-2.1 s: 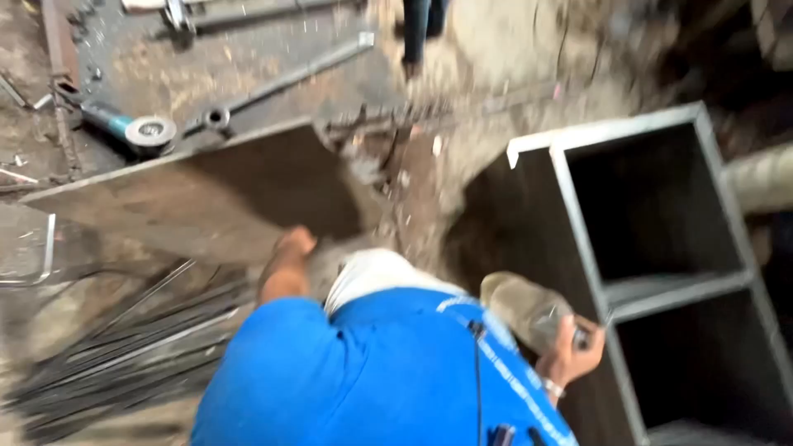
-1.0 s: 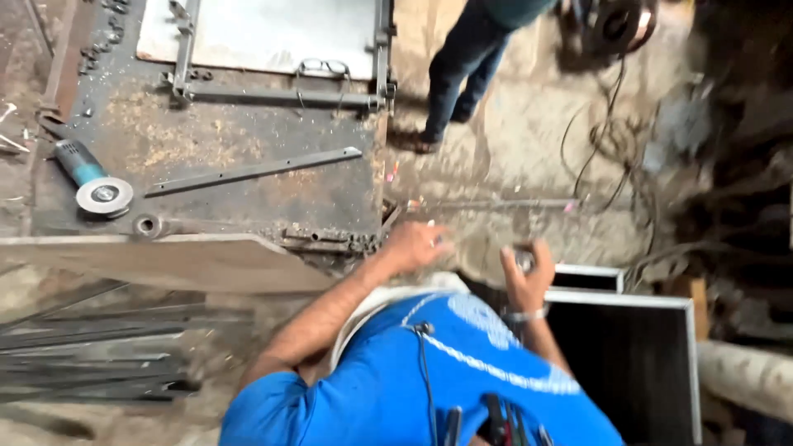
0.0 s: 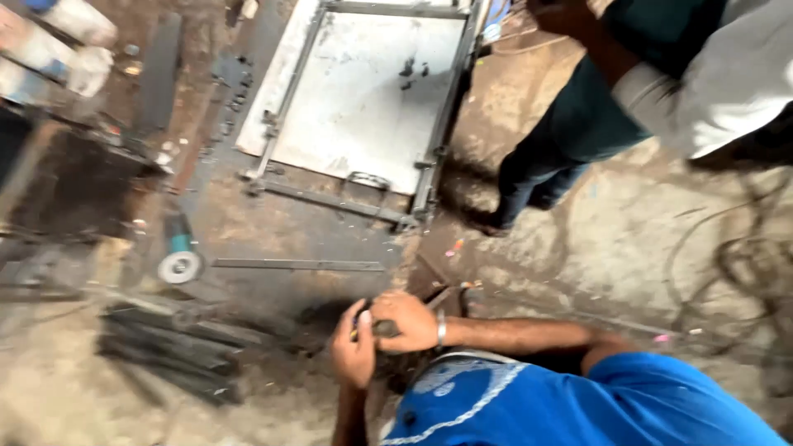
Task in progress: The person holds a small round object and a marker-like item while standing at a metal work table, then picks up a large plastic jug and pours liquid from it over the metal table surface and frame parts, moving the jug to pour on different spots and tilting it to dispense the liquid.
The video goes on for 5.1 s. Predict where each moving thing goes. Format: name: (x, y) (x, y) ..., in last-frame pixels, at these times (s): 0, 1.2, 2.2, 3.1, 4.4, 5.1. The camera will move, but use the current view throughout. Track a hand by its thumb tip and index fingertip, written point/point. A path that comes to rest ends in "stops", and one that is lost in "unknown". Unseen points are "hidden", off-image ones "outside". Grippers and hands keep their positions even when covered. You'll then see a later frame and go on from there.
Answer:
clear plastic bottle: (385, 328) (386, 318) (389, 317) (390, 318) (391, 313) (417, 331)
small yellow and blue marker-like item: (354, 332) (373, 345) (374, 345) (376, 344) (379, 339) (194, 333)
left hand: (362, 318)/(360, 305) (395, 330)/(376, 311) (397, 332)/(380, 311) (399, 331)/(381, 309) (400, 326)/(382, 304) (176, 333)/(149, 332)
right hand: (377, 346)/(374, 325) (377, 329)/(386, 306) (378, 332)/(388, 308) (380, 330)/(389, 307) (384, 323)/(393, 300) (407, 329)/(410, 307)

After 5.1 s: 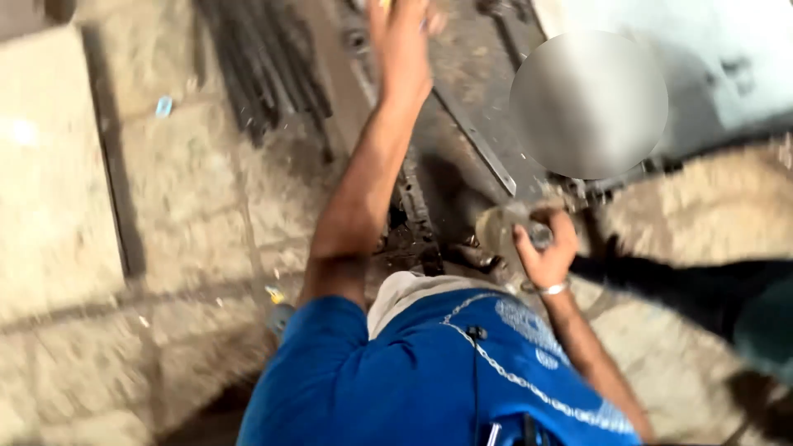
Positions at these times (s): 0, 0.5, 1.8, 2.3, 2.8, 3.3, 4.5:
clear plastic bottle: (513, 233) (519, 215) (518, 204) (489, 198) (500, 194) stops
small yellow and blue marker-like item: (403, 12) outside (491, 210) (482, 202) (473, 192) stops
left hand: outside outside (508, 221)/(507, 194) (484, 213)/(485, 189) (498, 203)/(498, 181) stops
right hand: (511, 223)/(529, 212) (506, 217)/(526, 209) (495, 200)/(515, 191) (472, 207)/(491, 186) (479, 199)/(503, 185) stops

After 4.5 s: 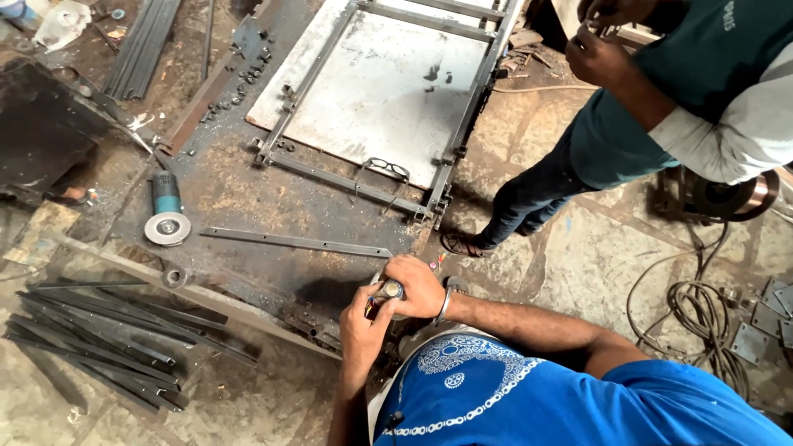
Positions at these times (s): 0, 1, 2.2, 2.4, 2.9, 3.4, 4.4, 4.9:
clear plastic bottle: (389, 290) (393, 281) (381, 279) (382, 279) (376, 278) (390, 275) (381, 273) (380, 271)
small yellow and blue marker-like item: (370, 305) (373, 296) (360, 296) (361, 295) (358, 297) (370, 294) (361, 293) (361, 290)
left hand: (394, 301)/(380, 283) (393, 299)/(377, 279) (384, 291)/(371, 273) (384, 290)/(371, 274) (380, 287)/(366, 273) (391, 297)/(375, 277) (382, 294)/(367, 277) (382, 291)/(365, 273)
right hand: (382, 308)/(392, 280) (382, 288)/(392, 267) (371, 296)/(384, 271) (372, 295)/(381, 270) (369, 296)/(376, 265) (384, 283)/(385, 264) (374, 280)/(380, 262) (373, 281)/(376, 262)

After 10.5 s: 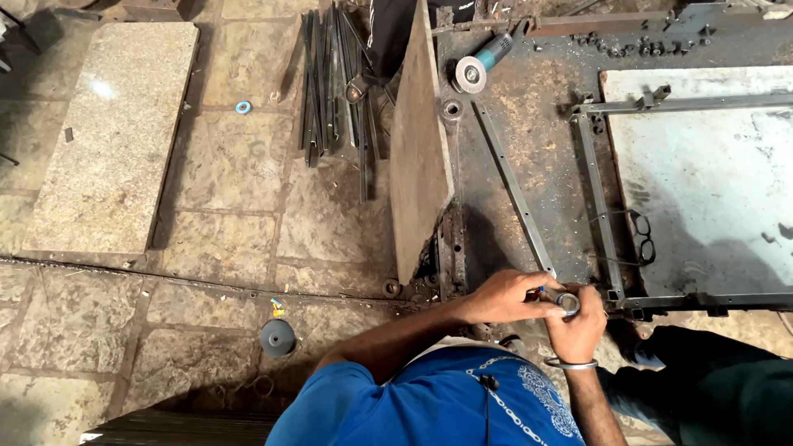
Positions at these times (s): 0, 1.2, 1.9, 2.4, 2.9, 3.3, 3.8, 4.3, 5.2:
clear plastic bottle: (566, 304) (552, 288) (550, 288) (553, 302) (548, 288) (550, 296) (551, 301) (552, 300) (562, 302)
small yellow and blue marker-like item: (540, 292) hidden (527, 280) (526, 291) (525, 286) (524, 283) (526, 289) (526, 289) (535, 287)
left hand: (555, 316)/(557, 288) (555, 294)/(558, 272) (548, 298)/(553, 280) (543, 315)/(547, 290) (550, 304)/(556, 283) (542, 302)/(549, 284) (545, 308)/(551, 290) (546, 307)/(551, 289) (553, 309)/(563, 289)
right hand: (543, 297)/(567, 294) (530, 290)/(563, 275) (525, 296)/(550, 282) (538, 297)/(555, 291) (528, 291)/(554, 282) (536, 295)/(557, 291) (536, 301)/(559, 298) (535, 301)/(557, 296) (540, 296)/(566, 297)

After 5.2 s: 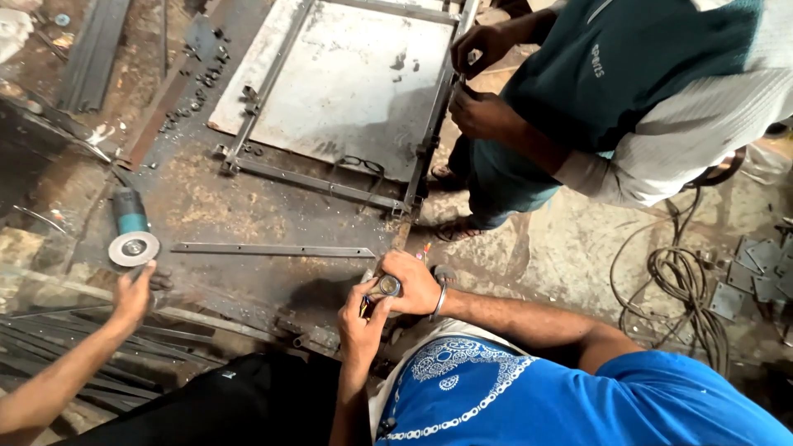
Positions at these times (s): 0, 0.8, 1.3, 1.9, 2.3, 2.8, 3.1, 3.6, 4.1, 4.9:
clear plastic bottle: (387, 285) (385, 286) (383, 297) (384, 307) (395, 303) (388, 301) (387, 308) (364, 317) (378, 329) (370, 319)
left hand: (389, 298)/(375, 280) (388, 298)/(375, 281) (395, 301)/(369, 280) (399, 306)/(378, 290) (400, 302)/(379, 286) (398, 301)/(378, 291) (400, 302)/(381, 289) (385, 319)/(365, 298) (389, 329)/(371, 309) (379, 317)/(369, 317)
right hand: (374, 304)/(384, 277) (377, 305)/(384, 278) (384, 312)/(375, 279) (436, 330)/(396, 246) outside/(694, 439) (410, 342)/(389, 279) (391, 340)/(375, 287) (423, 294)/(413, 271) (400, 296)/(398, 279) (348, 347)/(334, 329)

